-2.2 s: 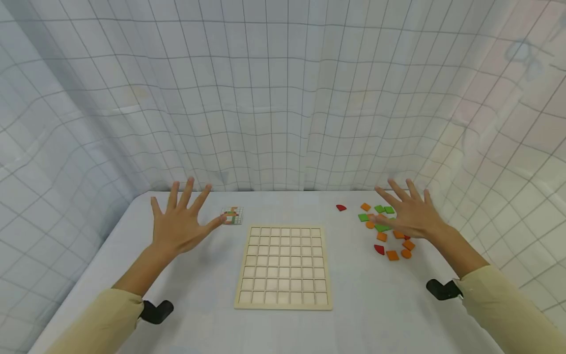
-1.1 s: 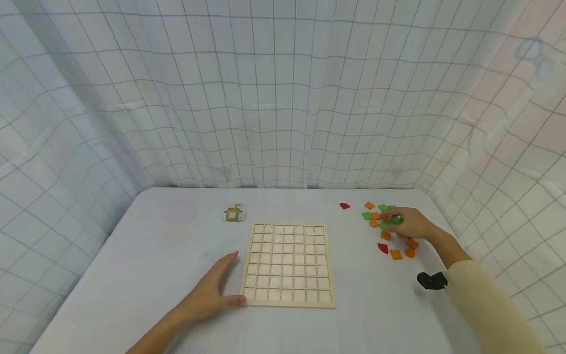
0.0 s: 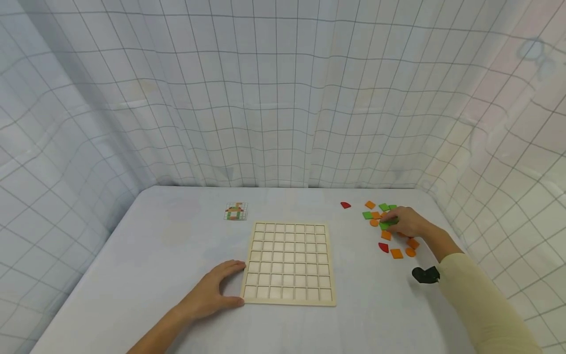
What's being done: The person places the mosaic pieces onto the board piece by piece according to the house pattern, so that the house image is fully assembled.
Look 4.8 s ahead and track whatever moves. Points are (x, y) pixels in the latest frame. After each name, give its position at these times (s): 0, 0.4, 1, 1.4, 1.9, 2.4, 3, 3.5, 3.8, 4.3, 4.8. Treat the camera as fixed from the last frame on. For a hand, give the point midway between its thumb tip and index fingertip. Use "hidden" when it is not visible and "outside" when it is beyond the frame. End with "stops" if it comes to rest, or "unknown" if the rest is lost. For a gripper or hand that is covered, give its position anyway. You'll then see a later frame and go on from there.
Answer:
green square tile: (386, 225) (385, 222) (368, 217) (354, 222) (325, 239) (295, 261) (268, 287) (264, 290) stops
right hand: (374, 226) (374, 221) (358, 218) (343, 223) (313, 240) (283, 263) (258, 288) (253, 292) (252, 293) (252, 292) (256, 288)

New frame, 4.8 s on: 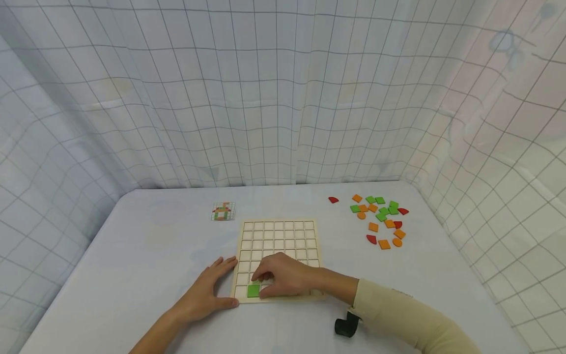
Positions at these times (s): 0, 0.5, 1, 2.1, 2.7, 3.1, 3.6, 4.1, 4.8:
green square tile: (356, 208) (356, 208) hidden (355, 209) (354, 208) (350, 204) (331, 209) (308, 224) (272, 255)
right hand: (247, 288) (275, 256) (306, 222) (345, 207) (343, 208) (338, 206) (319, 211) (296, 224) (259, 257)

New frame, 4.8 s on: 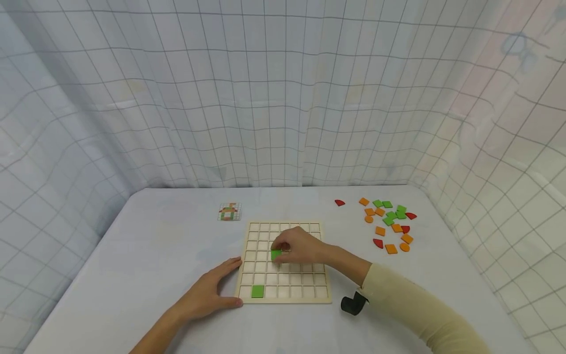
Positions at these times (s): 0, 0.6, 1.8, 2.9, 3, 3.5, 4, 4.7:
green square tile: (277, 256) (260, 273) (259, 279) stops
right hand: (264, 257) (248, 275) (265, 259) (359, 211) (363, 212) (376, 218) (375, 221) (371, 218)

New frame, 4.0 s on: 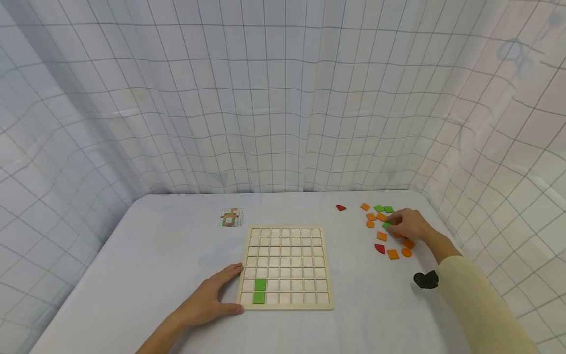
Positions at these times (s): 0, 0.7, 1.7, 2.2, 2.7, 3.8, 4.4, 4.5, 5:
green square tile: (387, 224) (384, 224) (339, 220) (312, 232) (289, 247) (262, 271) stops
right hand: (376, 226) (372, 222) (328, 221) (302, 233) (279, 247) (251, 272) (250, 273) (250, 272) (254, 269)

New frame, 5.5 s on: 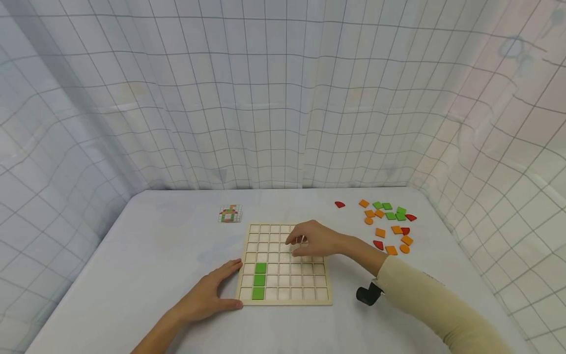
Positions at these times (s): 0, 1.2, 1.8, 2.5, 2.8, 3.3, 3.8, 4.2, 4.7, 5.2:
orange square tile: (380, 233) (380, 233) (380, 233) (378, 231) (367, 225) (339, 226) (313, 242) (295, 258) (280, 277) (270, 292)
right hand: (280, 250) (352, 223) (368, 232) (365, 231) (355, 226) (326, 228) (301, 244) (284, 260) (269, 279) (257, 294)

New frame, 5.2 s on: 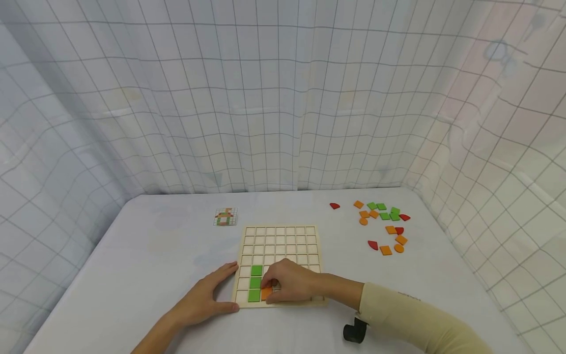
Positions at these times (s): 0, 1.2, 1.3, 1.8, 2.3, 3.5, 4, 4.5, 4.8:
orange square tile: (386, 251) (386, 251) (386, 251) (386, 251) (386, 251) (385, 248) (380, 241) (353, 245) (333, 253)
right hand: (254, 296) (262, 290) (268, 284) (305, 251) (345, 231) (375, 248) (369, 243) (343, 246) (323, 254)

